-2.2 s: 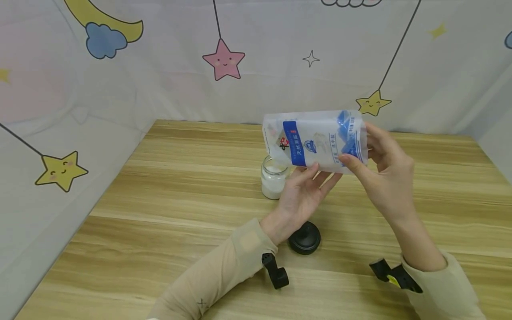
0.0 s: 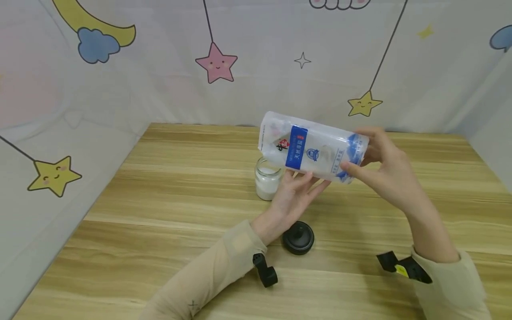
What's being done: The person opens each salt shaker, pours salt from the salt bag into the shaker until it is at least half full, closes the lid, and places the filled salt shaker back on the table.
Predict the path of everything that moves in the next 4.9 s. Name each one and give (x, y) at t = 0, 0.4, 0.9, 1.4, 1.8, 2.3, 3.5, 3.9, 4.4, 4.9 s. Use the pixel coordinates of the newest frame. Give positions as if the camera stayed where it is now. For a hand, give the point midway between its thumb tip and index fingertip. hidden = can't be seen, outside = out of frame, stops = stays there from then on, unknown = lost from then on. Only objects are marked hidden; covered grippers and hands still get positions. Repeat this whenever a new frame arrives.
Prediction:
white and blue salt bag: (312, 148) (313, 148) (315, 149) (313, 151) (311, 151) (313, 153) (317, 155) (320, 156) (322, 157) (325, 160)
left hand: (305, 160) (303, 163) (301, 164) (298, 167) (296, 168) (297, 169) (298, 167) (300, 167) (301, 168) (304, 169)
right hand: (340, 150) (337, 155) (338, 159) (334, 162) (336, 157) (337, 160) (340, 166) (341, 168) stops

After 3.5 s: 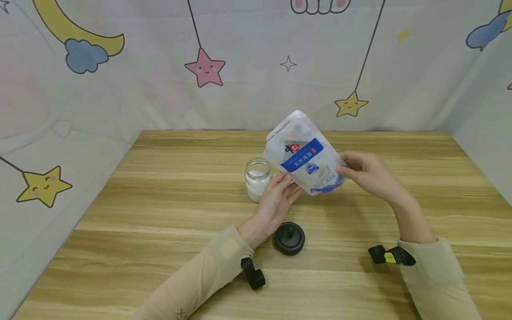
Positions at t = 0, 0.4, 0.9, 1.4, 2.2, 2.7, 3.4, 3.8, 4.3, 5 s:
white and blue salt bag: (306, 156) (309, 156) (310, 158) (314, 160) (317, 162) (320, 164) (326, 165) (327, 164) stops
left hand: (288, 168) (290, 168) (291, 168) (294, 170) (295, 171) (298, 170) (300, 168) (301, 168) stops
right hand: (328, 165) (329, 167) (330, 169) (331, 170) (331, 170) (334, 174) (336, 177) (336, 178) (338, 176) (338, 174)

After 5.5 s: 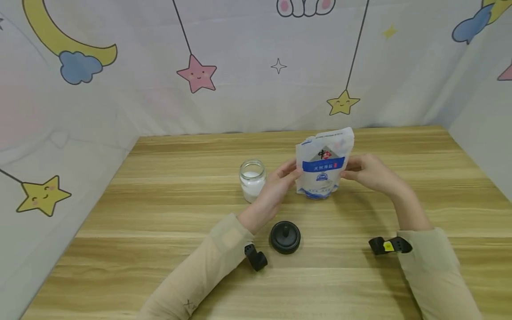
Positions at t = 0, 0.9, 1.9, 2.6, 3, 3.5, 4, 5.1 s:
left hand: (296, 163) (294, 157) (285, 145) (276, 149) (269, 153) (260, 160) (256, 164) (255, 171)
right hand: (332, 170) (335, 164) (354, 137) (335, 163) (319, 180) (297, 203) (283, 218) (276, 235)

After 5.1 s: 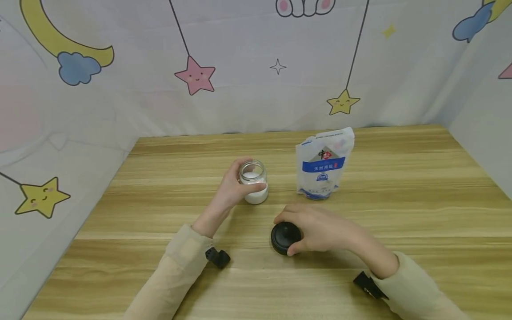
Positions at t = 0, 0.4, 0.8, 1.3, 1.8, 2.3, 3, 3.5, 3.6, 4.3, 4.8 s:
black round shaker lid: (286, 238) (286, 238) (286, 239) (286, 239) (286, 239) (286, 232) (282, 216) (278, 201) (277, 198) (268, 183) (263, 174)
right hand: (276, 236) (276, 237) (277, 238) (276, 239) (276, 238) (276, 232) (272, 216) (269, 201) (269, 198) (262, 181) (258, 171)

